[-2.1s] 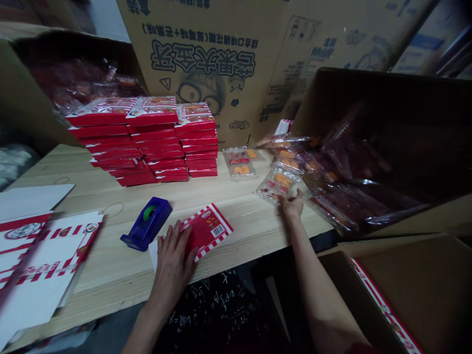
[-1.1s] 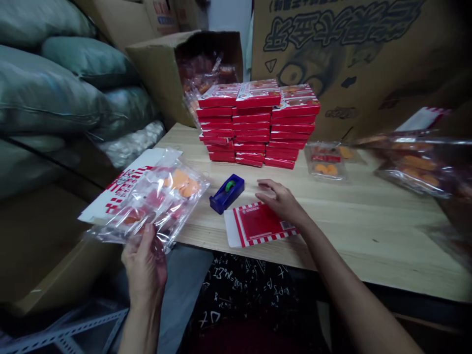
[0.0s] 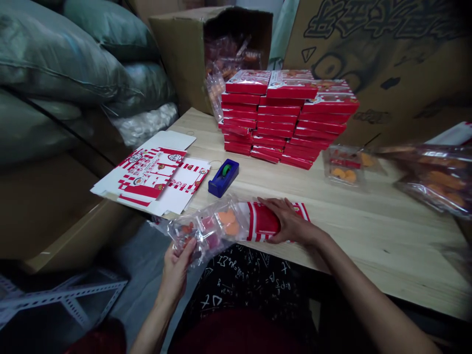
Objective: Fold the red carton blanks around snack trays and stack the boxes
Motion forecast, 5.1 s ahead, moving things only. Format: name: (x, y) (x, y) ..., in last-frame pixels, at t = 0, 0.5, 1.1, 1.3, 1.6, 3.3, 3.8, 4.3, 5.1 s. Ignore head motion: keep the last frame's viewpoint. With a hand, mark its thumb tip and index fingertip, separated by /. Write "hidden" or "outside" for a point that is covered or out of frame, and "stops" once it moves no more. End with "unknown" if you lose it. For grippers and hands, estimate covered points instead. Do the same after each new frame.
red and white striped carton: (274, 221) (274, 225) (273, 236) (274, 235) (274, 238) (273, 243) (273, 257) (284, 301) (283, 296)
clear wrapped snack tray: (206, 231) (211, 225) (208, 224) (205, 229) (210, 229) hidden (250, 231) (302, 288) (284, 284)
left hand: (196, 239)/(192, 227) (200, 229)/(201, 217) (195, 218)/(197, 209) (186, 223)/(187, 218) (195, 220)/(200, 211) unknown
right hand: (269, 239)/(256, 199) (269, 243)/(256, 201) (277, 256)/(254, 213) (277, 255)/(256, 211) (276, 257)/(253, 215) (263, 261)/(253, 217) (255, 271)/(272, 228) (305, 297)/(317, 264) (310, 285)/(291, 269)

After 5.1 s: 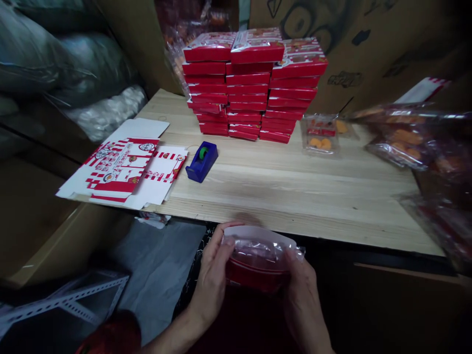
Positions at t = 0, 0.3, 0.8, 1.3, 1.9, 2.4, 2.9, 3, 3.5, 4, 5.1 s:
red and white striped carton: (258, 262) (258, 272) (256, 266) (260, 265) (259, 262) (259, 268) (259, 263) (259, 262) (256, 266) (254, 263) (260, 263)
clear wrapped snack tray: (260, 252) (258, 261) (258, 254) (261, 245) hidden hidden hidden hidden hidden hidden hidden
left hand: (232, 238)/(238, 225) (245, 251)/(240, 228) (235, 238)/(239, 237) (245, 236)/(248, 231) (243, 242)/(255, 241) (245, 240)/(257, 237) (249, 235)/(262, 230) (250, 234)/(261, 229) (246, 236)/(256, 233) (238, 240)/(254, 231) (201, 166)/(195, 168)
right hand: (283, 248)/(268, 237) (275, 254)/(270, 246) (278, 250)/(273, 240) (282, 247)/(277, 239) (283, 249)/(268, 244) (277, 249)/(267, 240) (270, 241)/(261, 231) (270, 237)/(260, 231) (265, 239)/(255, 234) (270, 250)/(257, 231) (272, 243)/(268, 238)

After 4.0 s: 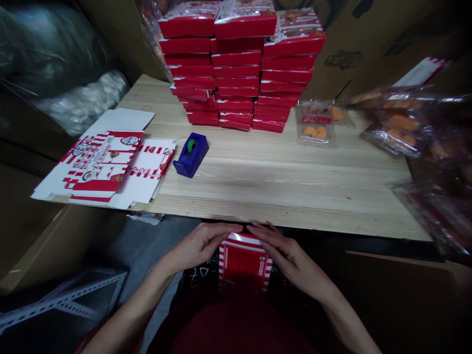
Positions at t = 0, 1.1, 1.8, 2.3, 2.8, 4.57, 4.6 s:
red and white striped carton: (245, 264) (251, 262) (242, 260) (260, 188) (262, 183) (304, 15) (304, 15)
red and white striped carton: (106, 161) (106, 161) (106, 161) (106, 161) (106, 161) (81, 143) (77, 133)
left hand: (229, 238)/(246, 228) (188, 160)/(182, 162) (178, 169)/(177, 176) (209, 178)/(213, 176) (263, 176)/(227, 151) (64, 190)/(58, 183) (61, 191)/(58, 186)
right hand: (263, 246)/(248, 228) (264, 240)/(260, 235) (263, 242)/(258, 239) (292, 192)/(282, 182) (276, 193)/(269, 168) (287, 75)/(295, 42) (282, 91)/(287, 67)

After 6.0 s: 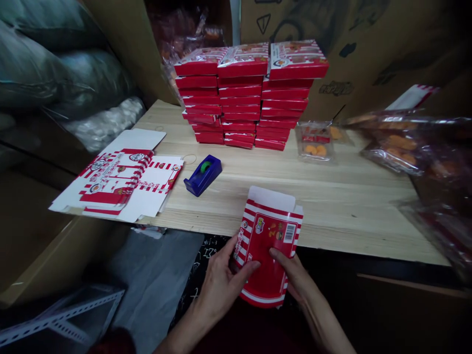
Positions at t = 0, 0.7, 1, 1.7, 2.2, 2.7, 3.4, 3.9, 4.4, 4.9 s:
red and white striped carton: (267, 248) (259, 256) (257, 251) (255, 270) (256, 275) (259, 278) (262, 285) (264, 282) (263, 281) (263, 285)
left hand: (255, 263)/(249, 235) (246, 260)/(251, 261) (235, 240)/(232, 220) (230, 233)/(230, 230) (240, 232)/(236, 242) (246, 234)/(252, 226) (251, 236)/(258, 232) (253, 243)/(260, 242) (255, 237)/(267, 234) (250, 247)/(269, 241)
right hand: (269, 248)/(263, 237) (284, 266)/(272, 237) (270, 250)/(265, 234) (276, 249)/(277, 228) (277, 236)/(278, 238) (279, 240)/(273, 229) (270, 237)/(262, 229) (276, 249)/(264, 237) (271, 240)/(261, 235) (277, 256)/(262, 242)

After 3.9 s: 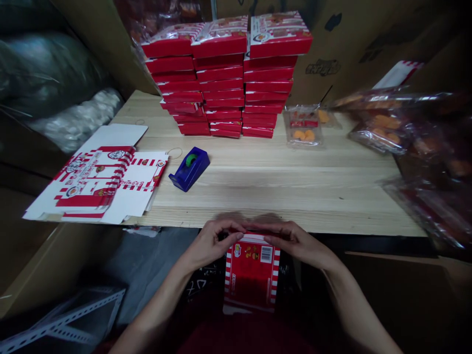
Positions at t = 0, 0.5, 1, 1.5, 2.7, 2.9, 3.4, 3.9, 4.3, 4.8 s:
red and white striped carton: (251, 272) (251, 271) (250, 275) (251, 275) (259, 284) (260, 283) (259, 276) (256, 275) (256, 253) (249, 256)
left hand: (242, 234)/(249, 233) (243, 228)/(255, 225) (238, 239)/(256, 231) (233, 255)/(252, 240) (237, 263)/(259, 250) (240, 263)/(261, 249) (238, 258)/(253, 242) (202, 201)/(202, 185) (181, 172)/(177, 177) (171, 180)/(171, 186)
right hand: (264, 238)/(252, 228) (259, 230)/(249, 226) (265, 245)/(250, 233) (273, 245)/(261, 231) (283, 256)/(269, 238) (284, 255)/(272, 242) (274, 252)/(268, 234) (273, 239)/(265, 232) (284, 217)/(277, 208) (283, 218)/(278, 208)

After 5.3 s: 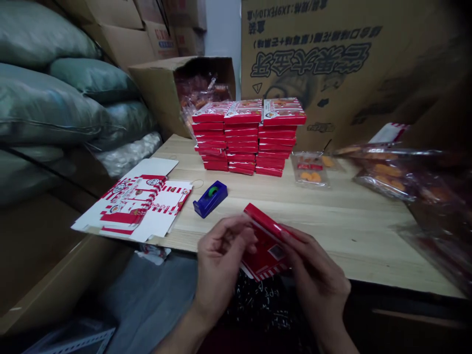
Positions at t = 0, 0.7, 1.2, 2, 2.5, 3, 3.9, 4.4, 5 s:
red and white striped carton: (267, 243) (259, 245) (255, 251) (247, 227) (251, 225) (252, 225) (253, 211) (244, 229) (255, 234)
clear wrapped snack tray: (310, 170) (310, 170) (310, 170) (310, 170) (310, 168) (311, 204) (261, 246) (160, 250) (192, 258)
left hand: (247, 228)/(241, 212) (260, 229)/(233, 200) (241, 232)/(239, 226) (241, 211)/(240, 204) (238, 222)/(241, 214) (241, 231)/(246, 223) (241, 244)/(242, 236) (156, 256)/(149, 249) (185, 259)/(187, 251)
right hand: (287, 248)/(280, 236) (281, 252)/(263, 230) (296, 238)/(283, 223) (327, 193)/(325, 188) (309, 188)/(312, 182) (306, 228)/(305, 207) (301, 248)/(290, 242) (249, 252)/(223, 216) (246, 257)/(230, 214)

